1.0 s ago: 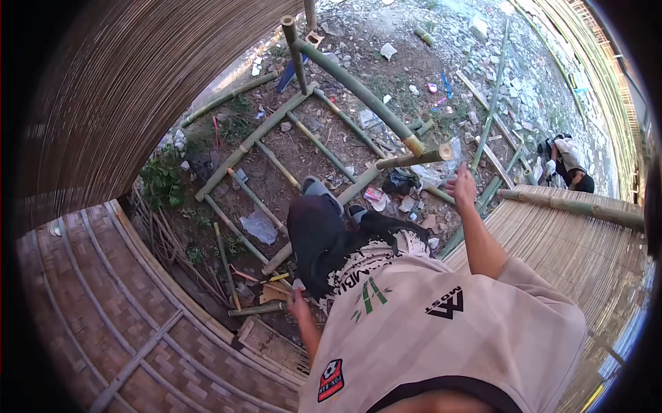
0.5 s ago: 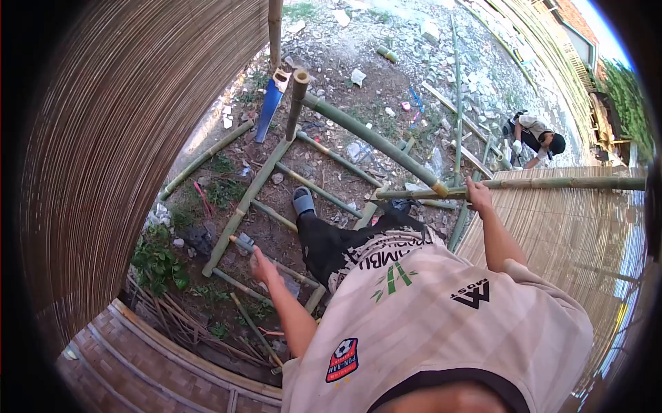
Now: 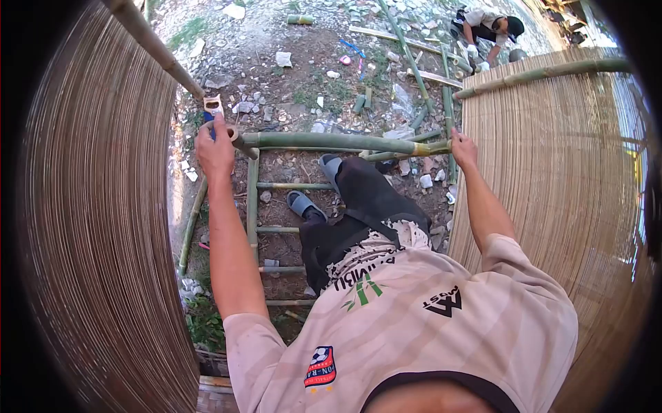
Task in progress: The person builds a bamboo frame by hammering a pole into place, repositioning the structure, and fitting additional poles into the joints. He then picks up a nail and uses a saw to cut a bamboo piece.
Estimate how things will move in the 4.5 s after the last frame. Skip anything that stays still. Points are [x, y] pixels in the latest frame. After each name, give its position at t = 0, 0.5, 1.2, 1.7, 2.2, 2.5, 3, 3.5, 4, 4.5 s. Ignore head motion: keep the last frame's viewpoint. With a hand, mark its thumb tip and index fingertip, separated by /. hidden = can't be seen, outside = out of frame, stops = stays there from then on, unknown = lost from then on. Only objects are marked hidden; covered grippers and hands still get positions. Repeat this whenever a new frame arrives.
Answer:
left hand: [217, 115]/[216, 125] [226, 115]/[223, 134] [227, 111]/[231, 135] [228, 110]/[229, 135] [195, 127]/[186, 137] [203, 296]/[210, 294] [376, 337]/[382, 332] [408, 335]/[419, 330] [314, 338]/[318, 341] [341, 316]/[345, 319]
right hand: [450, 128]/[453, 135] [457, 129]/[447, 147] [458, 129]/[452, 142] [457, 130]/[451, 142] [482, 137]/[470, 145] [479, 164]/[473, 174] [445, 142]/[444, 133] [422, 178]/[420, 161] [285, 206]/[297, 195] [229, 170]/[234, 163]

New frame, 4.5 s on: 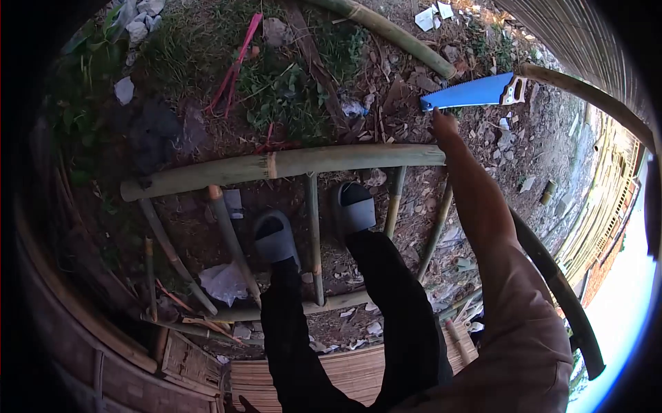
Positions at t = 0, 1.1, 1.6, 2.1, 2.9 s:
blue hand saw with wooden handle: [474, 93] [501, 267] hidden hidden [194, 362]
left hand: [238, 396]/[236, 399] outside unknown
right hand: [429, 107]/[434, 112] [500, 351]/[480, 364] unknown

